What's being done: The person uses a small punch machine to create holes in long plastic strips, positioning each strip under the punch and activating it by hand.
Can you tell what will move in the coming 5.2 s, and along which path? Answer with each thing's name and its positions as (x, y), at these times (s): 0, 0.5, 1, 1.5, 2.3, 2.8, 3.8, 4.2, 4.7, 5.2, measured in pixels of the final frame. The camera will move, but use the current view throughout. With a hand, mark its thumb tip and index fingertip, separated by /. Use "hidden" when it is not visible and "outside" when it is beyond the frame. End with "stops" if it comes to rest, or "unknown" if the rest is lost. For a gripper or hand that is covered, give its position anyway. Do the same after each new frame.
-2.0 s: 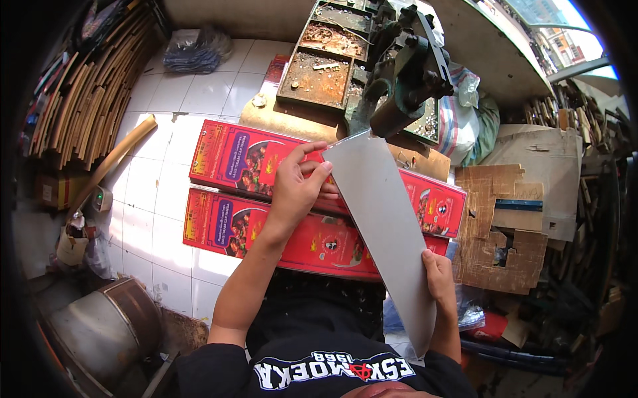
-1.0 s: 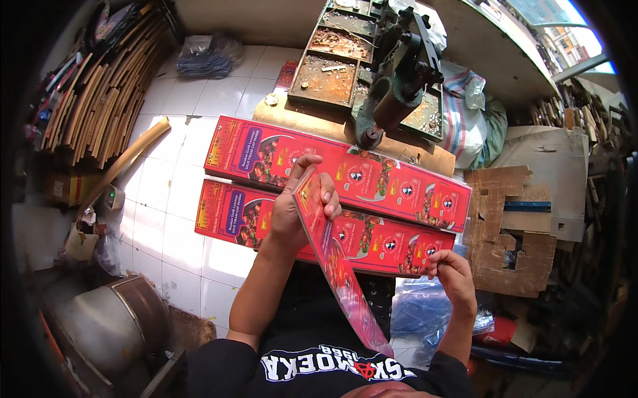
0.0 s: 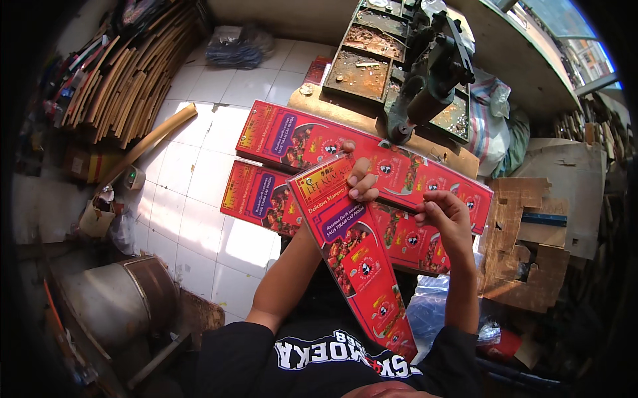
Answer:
long red printed strip with grey back: (356, 263) (357, 254) (356, 254) (417, 233) (421, 224) (424, 221) (425, 227) (426, 226) (426, 226) (425, 232)
left hand: (336, 158)/(350, 147) (337, 161)/(351, 149) (337, 162)/(353, 148) (378, 156)/(378, 144) (393, 142)/(387, 124) (395, 143)/(389, 125) stops
right hand: (430, 202)/(423, 198) (413, 131)/(410, 129) (412, 139)/(412, 127) (439, 303)/(439, 259) (438, 242)/(454, 213) (440, 241)/(452, 216) (443, 239)/(456, 211) (442, 238)/(457, 210) (442, 240)/(457, 212) (442, 246)/(456, 222)

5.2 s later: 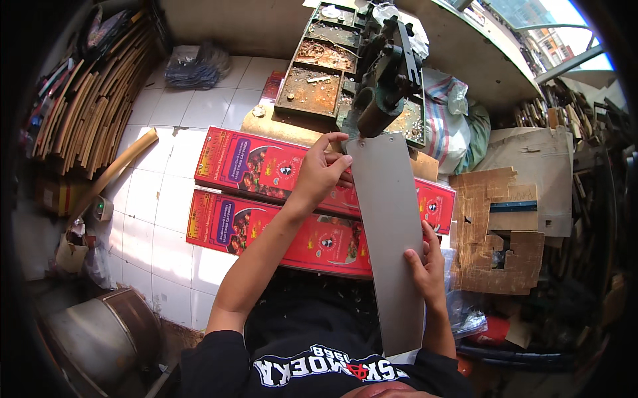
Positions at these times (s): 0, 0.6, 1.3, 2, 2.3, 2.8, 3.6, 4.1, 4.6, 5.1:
long red printed strip with grey back: (390, 239) (398, 255) (396, 230) (385, 231) (347, 230) (328, 193) (341, 182) stops
left hand: (349, 157)/(346, 139) (353, 192)/(349, 159) (288, 212)/(304, 187) (296, 203)/(303, 192) (235, 222)/(235, 210) (206, 232)/(202, 220) (263, 190)/(256, 167) (266, 190)/(259, 166) (265, 193)/(257, 167) (267, 196)/(258, 171)
right hand: (408, 250)/(419, 225) (439, 306)/(377, 289) (409, 285)/(436, 257) (404, 279)/(423, 252) (380, 271)/(381, 240) (363, 237)/(377, 198) (407, 224)/(437, 208) (410, 220)/(440, 208) (410, 222)/(439, 210) (408, 226)/(444, 214)

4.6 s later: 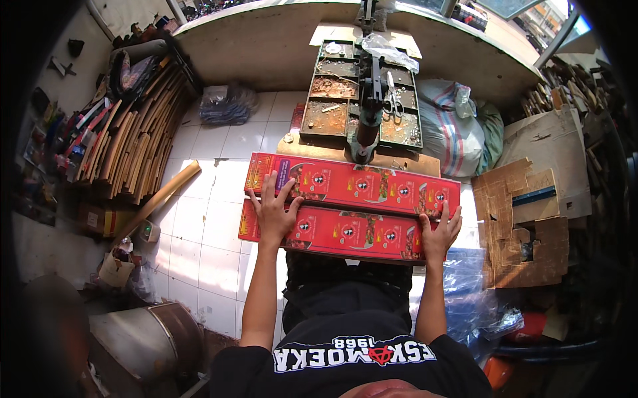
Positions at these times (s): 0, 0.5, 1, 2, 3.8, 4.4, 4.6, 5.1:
right hand: (421, 215)/(446, 202) (421, 219)/(452, 204) (422, 217)/(449, 203) (420, 220)/(453, 205) (423, 217)/(451, 203) (425, 176)/(426, 172) (423, 142)/(424, 139) (411, 142)/(409, 141)

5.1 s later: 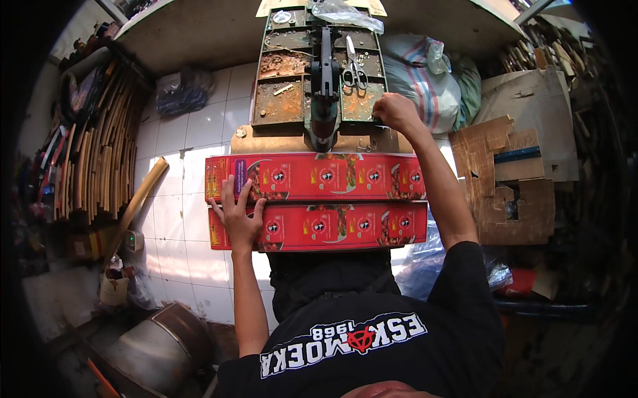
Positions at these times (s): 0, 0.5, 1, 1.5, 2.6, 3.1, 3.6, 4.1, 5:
right hand: (378, 113)/(376, 112) (374, 114)/(372, 113) (377, 111)/(371, 107) (371, 115)/(368, 114) (357, 127)/(352, 128) (337, 134)/(338, 139) (333, 136)/(335, 139) (330, 136)/(337, 141) (447, 189)/(440, 196)

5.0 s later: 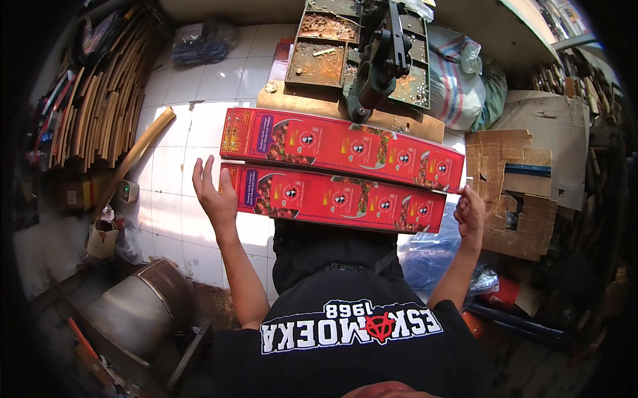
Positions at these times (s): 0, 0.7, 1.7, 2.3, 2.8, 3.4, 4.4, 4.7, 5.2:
long red printed strip with grey back: (333, 198) (334, 199) (335, 199) (344, 202) (350, 203) (338, 210) (371, 225) (380, 212) (383, 200)
left hand: (224, 171)/(213, 157) (218, 187)/(213, 183) (214, 186)/(211, 182) (214, 185)/(212, 184) (212, 185)/(208, 170) (190, 198)/(178, 183) (321, 162)/(317, 138) (334, 147)/(329, 127) (339, 130)/(335, 115)
right hand: (468, 187)/(460, 192) (443, 211)/(447, 209) (449, 211)/(451, 211) (470, 213)/(460, 215) (488, 212)/(478, 214) (517, 234)/(505, 234) (397, 242)/(403, 218) (401, 230)/(411, 207) (406, 212)/(413, 190)

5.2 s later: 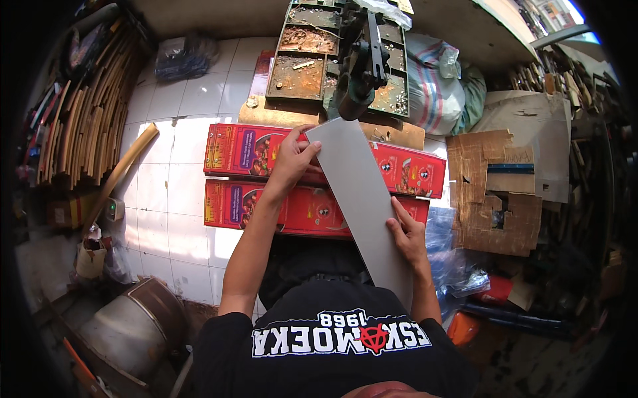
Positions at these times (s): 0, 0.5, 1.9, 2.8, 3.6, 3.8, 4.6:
long red printed strip with grey back: (367, 209) (365, 203) (365, 205) (342, 219) (337, 212) (337, 211) hidden
left hand: (320, 142)/(315, 128) (319, 143)/(314, 128) (316, 143)/(314, 128) (273, 161)/(268, 144) (267, 160)/(263, 146) (268, 161)/(264, 147) unknown
right hand: (390, 220)/(395, 197) (391, 219)/(395, 198) (391, 218)/(394, 199) (424, 190)/(416, 184) (361, 119)/(357, 121) (355, 119)/(351, 123) (346, 119)/(345, 118)

